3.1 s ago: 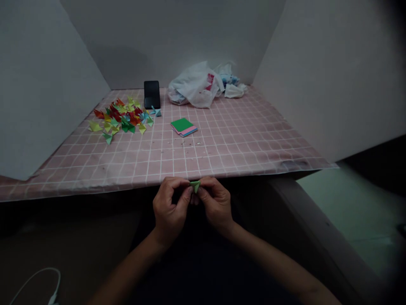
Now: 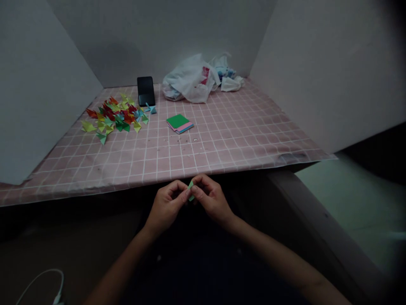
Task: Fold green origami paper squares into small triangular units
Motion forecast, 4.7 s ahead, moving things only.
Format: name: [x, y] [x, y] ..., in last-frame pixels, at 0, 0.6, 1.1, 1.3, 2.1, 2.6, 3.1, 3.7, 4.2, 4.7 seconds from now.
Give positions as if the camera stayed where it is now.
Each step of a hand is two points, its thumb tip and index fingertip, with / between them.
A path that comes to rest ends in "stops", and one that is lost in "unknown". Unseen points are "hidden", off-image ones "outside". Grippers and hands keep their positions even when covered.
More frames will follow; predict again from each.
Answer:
folded light green origami paper: [191, 190] [191, 192] [181, 168] [179, 155] [173, 147] [172, 147] [173, 144] [175, 137] [183, 152] [176, 140]
left hand: [192, 190]/[189, 197] [193, 191]/[190, 202] [186, 174]/[184, 185] [182, 159]/[182, 167] [175, 141]/[172, 146] [172, 139]/[172, 147] [172, 141]/[172, 146] [178, 140]/[177, 150] [184, 147]/[179, 156] [178, 141]/[176, 148]
right hand: [189, 188]/[192, 191] [187, 182]/[193, 190] [182, 168]/[188, 176] [178, 156]/[186, 164] [174, 142]/[178, 150] [173, 145]/[178, 151] [173, 143]/[178, 149] [178, 139]/[181, 147] [177, 139]/[185, 149] [176, 140]/[184, 150]

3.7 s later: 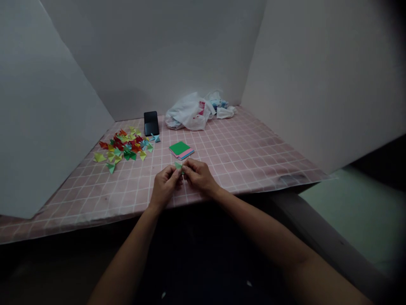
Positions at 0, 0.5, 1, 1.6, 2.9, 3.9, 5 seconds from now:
folded light green origami paper: [178, 166] [186, 179] [179, 169] [175, 168] [179, 168] stops
left hand: [182, 169]/[180, 178] [187, 176]/[183, 184] [181, 170]/[179, 176] [177, 170]/[175, 170] [179, 170]/[179, 169] [178, 171]/[179, 171] [178, 172]/[181, 172]

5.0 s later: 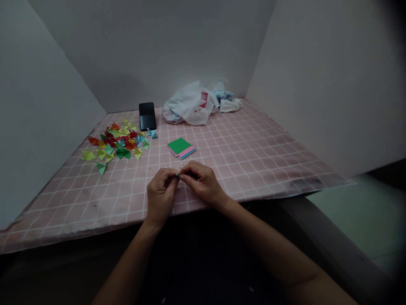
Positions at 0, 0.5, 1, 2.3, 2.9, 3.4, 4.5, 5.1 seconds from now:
right hand: [180, 176]/[182, 179] [183, 175]/[184, 179] [188, 165]/[190, 171] [187, 168]/[188, 172] [190, 173]/[186, 174] [185, 171]/[187, 166] [187, 171]/[187, 169] [187, 172]/[188, 169]

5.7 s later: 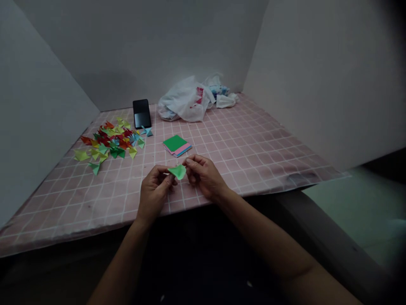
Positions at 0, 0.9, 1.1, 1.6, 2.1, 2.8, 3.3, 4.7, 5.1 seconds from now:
folded light green origami paper: [178, 172] [176, 175] [175, 176] [175, 176] [177, 179] [176, 180] stops
right hand: [184, 160]/[185, 165] [178, 170]/[181, 171] [177, 171]/[180, 172] [174, 175]/[178, 173] [174, 174]/[177, 175] [175, 174]/[178, 177] [174, 174]/[177, 178] [176, 175]/[179, 179] [176, 176]/[179, 181]

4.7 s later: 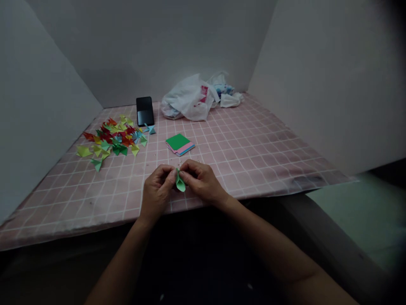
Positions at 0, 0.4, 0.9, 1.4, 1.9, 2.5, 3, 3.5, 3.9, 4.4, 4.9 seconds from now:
folded light green origami paper: [180, 181] [180, 182] [179, 183] [178, 182] [179, 183] [179, 183] [180, 183] [181, 187] [181, 184] [179, 180] [169, 173]
left hand: [177, 171]/[178, 175] [177, 173]/[178, 176] [179, 176]/[178, 176] [179, 175]/[176, 177] [179, 175]/[177, 178] [177, 173]/[178, 178] [179, 174]/[179, 178] [181, 177]/[181, 179] [180, 176]/[179, 179] [176, 173]/[173, 175] [166, 170]/[162, 171]

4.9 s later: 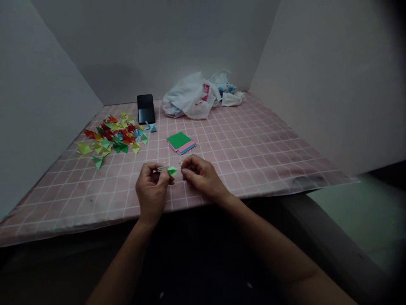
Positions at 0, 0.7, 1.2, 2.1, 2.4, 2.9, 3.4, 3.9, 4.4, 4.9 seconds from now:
folded light green origami paper: [170, 171] [179, 165] [175, 167] [179, 168] [180, 171] [179, 172] [181, 173] [181, 175] [182, 177] [183, 178]
left hand: [168, 168]/[163, 169] [177, 171]/[175, 175] [180, 174]/[172, 175] [185, 174]/[181, 168] [179, 169]/[180, 168] [177, 167]/[181, 172] [178, 169]/[182, 173] [180, 169]/[181, 172] [182, 172]/[182, 174] [183, 173]/[184, 175]
right hand: [180, 171]/[183, 172] [180, 171]/[182, 172] [183, 167]/[184, 162] [181, 170]/[183, 168] [181, 169]/[180, 170] [180, 167]/[183, 170] stops

